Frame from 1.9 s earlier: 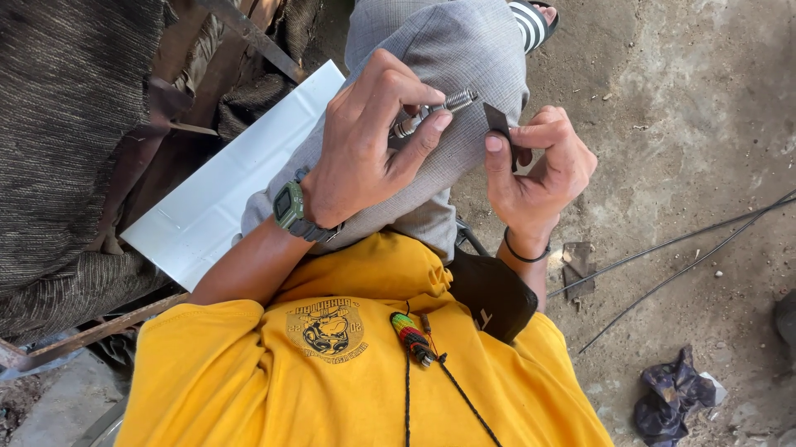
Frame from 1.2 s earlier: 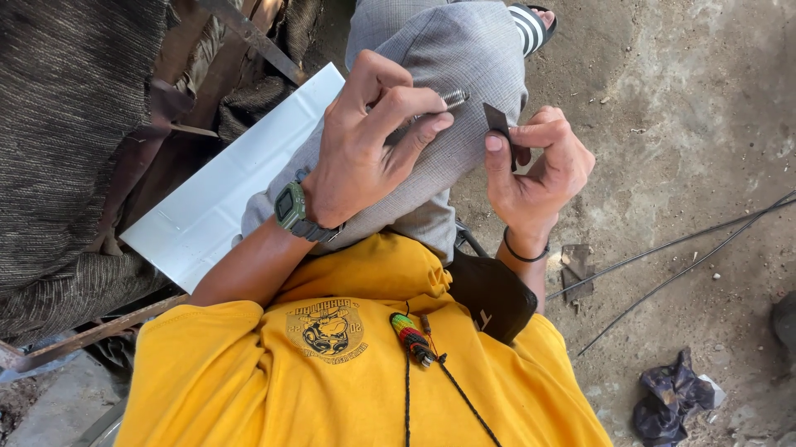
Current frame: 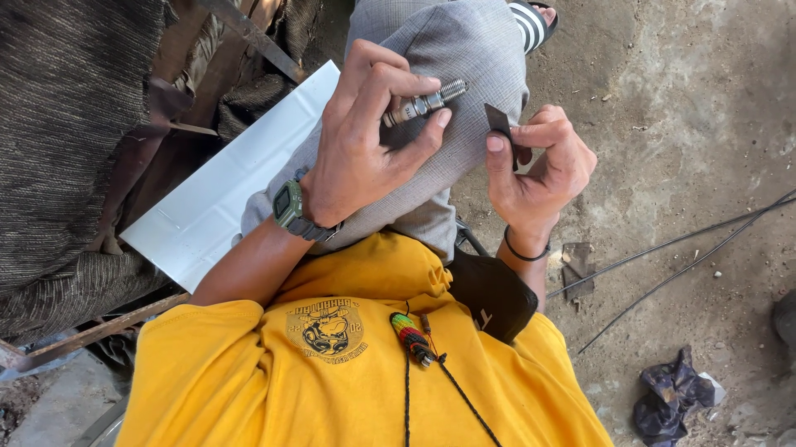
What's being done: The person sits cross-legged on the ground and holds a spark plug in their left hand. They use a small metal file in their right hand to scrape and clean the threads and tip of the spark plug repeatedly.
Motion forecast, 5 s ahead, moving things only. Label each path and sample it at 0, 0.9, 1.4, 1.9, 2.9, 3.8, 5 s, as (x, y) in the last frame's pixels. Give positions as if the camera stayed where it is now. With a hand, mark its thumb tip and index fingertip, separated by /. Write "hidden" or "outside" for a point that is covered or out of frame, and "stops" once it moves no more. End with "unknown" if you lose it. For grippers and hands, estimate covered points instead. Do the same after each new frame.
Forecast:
spark plug: (425, 103) (441, 113) (441, 118) (438, 123) stops
small flat dark metal file: (500, 128) (501, 128) (498, 132) (490, 133) (485, 139) (499, 129) (490, 137)
left hand: (444, 110)/(431, 89) (453, 130)/(434, 116) (457, 134)/(437, 123) (452, 132)/(434, 127) (448, 133)/(437, 125) stops
right hand: (495, 137)/(516, 145) (494, 137)/(516, 145) (491, 141)/(512, 147) (483, 136)/(505, 148) (476, 143)/(502, 158) (494, 134)/(520, 156) (482, 143)/(505, 157)

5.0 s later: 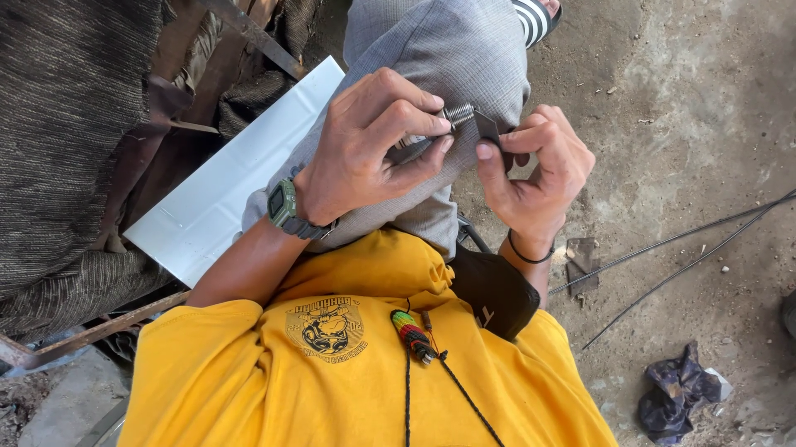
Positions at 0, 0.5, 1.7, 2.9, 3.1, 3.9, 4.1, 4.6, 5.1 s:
small flat dark metal file: (491, 134) (490, 135) (496, 133) (481, 149) (509, 129) (486, 145) (494, 140) stops
left hand: (450, 133)/(440, 127) (451, 134)/(440, 132) (441, 124)/(430, 109) (438, 121)/(429, 110) (441, 124)/(429, 112) (450, 134)/(436, 127) stops
right hand: (482, 140)/(507, 154) (481, 143)/(505, 153) (488, 138)/(514, 148) (473, 153)/(493, 164) (505, 136)/(523, 151) (477, 152)/(497, 158) (484, 145)/(506, 155) stops

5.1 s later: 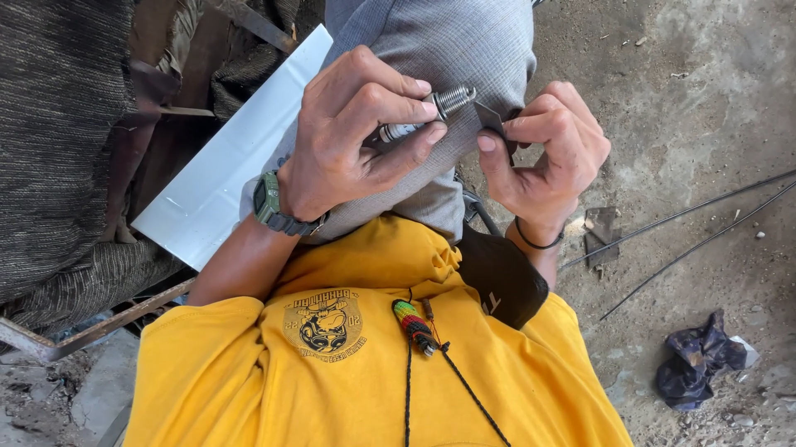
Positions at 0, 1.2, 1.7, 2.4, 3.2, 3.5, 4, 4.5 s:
small flat dark metal file: (494, 123) (516, 110) (517, 107) (511, 112) (510, 109) (510, 107) (511, 104) (515, 102)
right hand: (483, 136)/(509, 137) (507, 120)/(530, 124) (508, 118)/(528, 123) (498, 123)/(525, 125) (498, 120)/(523, 124) (501, 119)/(521, 120) (502, 118)/(521, 116) (505, 118)/(525, 113)

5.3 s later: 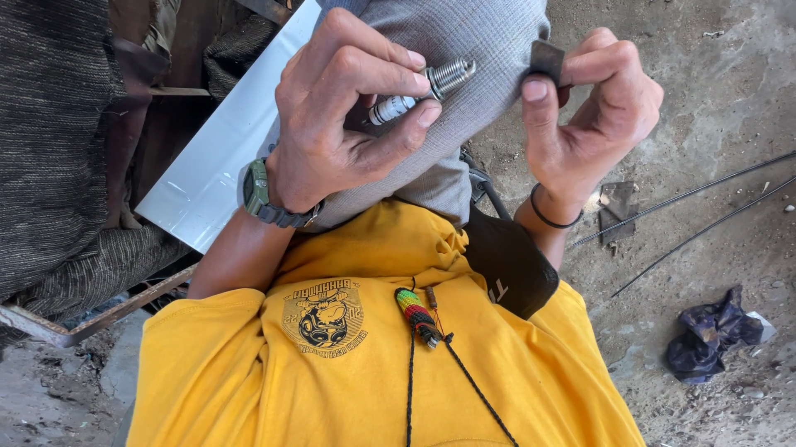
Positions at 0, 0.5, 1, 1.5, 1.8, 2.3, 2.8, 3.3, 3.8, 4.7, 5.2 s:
spark plug: (423, 91) (423, 90) (423, 90) (424, 89) (423, 90) (423, 89) (422, 91) (428, 88) (429, 91) (417, 92) (399, 86)
small flat dark metal file: (547, 66) (559, 55) (520, 97) (521, 102) (525, 93) (526, 93) (525, 99) (537, 99) (538, 92) (489, 124) (491, 99)
left hand: (434, 101)/(418, 84) (433, 101)/(418, 84) (434, 99)/(420, 82) (435, 99)/(420, 82) (436, 99)/(420, 82) (431, 101)/(415, 85) (427, 103)/(408, 85) (434, 101)/(418, 84) (437, 101)/(422, 85) (425, 106)/(411, 85) (412, 98)/(396, 81)
right hand: (535, 80)/(557, 86) (549, 73)/(571, 84) (507, 115)/(535, 114) (514, 118)/(534, 117) (521, 111)/(538, 113) (523, 106)/(538, 108) (523, 110)/(530, 109) (538, 109)/(547, 109) (532, 112)/(548, 115) (477, 138)/(510, 141) (478, 110)/(514, 118)

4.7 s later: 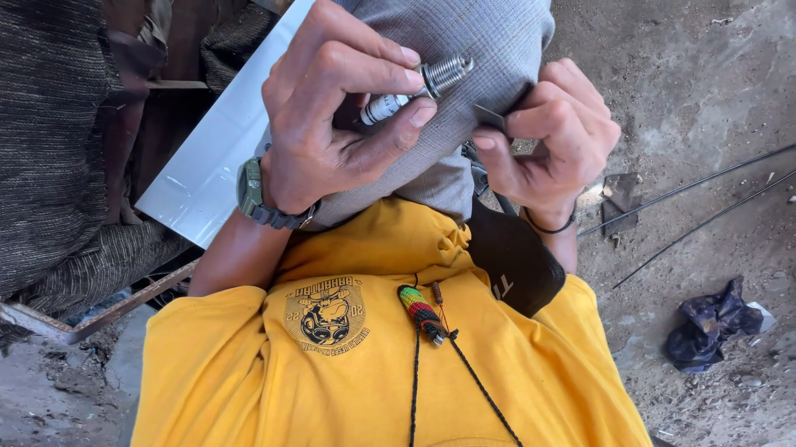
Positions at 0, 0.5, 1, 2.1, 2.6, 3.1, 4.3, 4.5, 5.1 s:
spark plug: (418, 88) (399, 82) (388, 79) (400, 79) stops
small flat dark metal file: (493, 119) (495, 94) (472, 84) (497, 99) (511, 108) (504, 91) (505, 90) (506, 89) (510, 83)
left hand: (427, 103)/(412, 81) (413, 95)/(396, 76) (400, 93)/(385, 71) (409, 86)/(395, 70) (409, 83)/(394, 67) stops
right hand: (480, 134)/(513, 137) (481, 106)/(517, 113) (453, 105)/(500, 108) (504, 111)/(519, 103) (523, 119)/(535, 103) (515, 103)/(526, 84) (501, 97)/(520, 88) (503, 94)/(523, 90) (510, 92)/(534, 87)

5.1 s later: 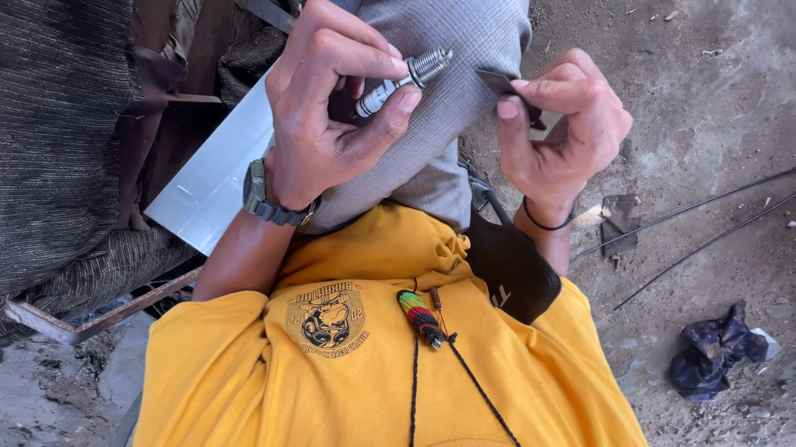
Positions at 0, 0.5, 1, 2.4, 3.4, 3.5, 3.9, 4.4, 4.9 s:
spark plug: (404, 81) (405, 81) (407, 81) (422, 98) (427, 100) (427, 100) (427, 99) (423, 98) (440, 101)
small flat dark metal file: (507, 93) (496, 97) (503, 104) (481, 120) (487, 121) (476, 121) (491, 115) (467, 116) (491, 123)
left hand: (411, 84)/(396, 73) (412, 89)/(396, 73) (419, 85)/(396, 68) (445, 105)/(412, 82) (443, 107)/(415, 81) (445, 108)/(419, 79) (445, 105)/(416, 79) (442, 110)/(410, 82) (461, 121)/(431, 76)
right hand: (507, 100)/(529, 97) (492, 111)/(511, 109) (500, 103)/(521, 112) (474, 127)/(494, 123) (483, 132)/(502, 131) (474, 129)/(491, 123) (488, 126)/(506, 122) (463, 131)/(480, 123) (486, 129)/(499, 122)

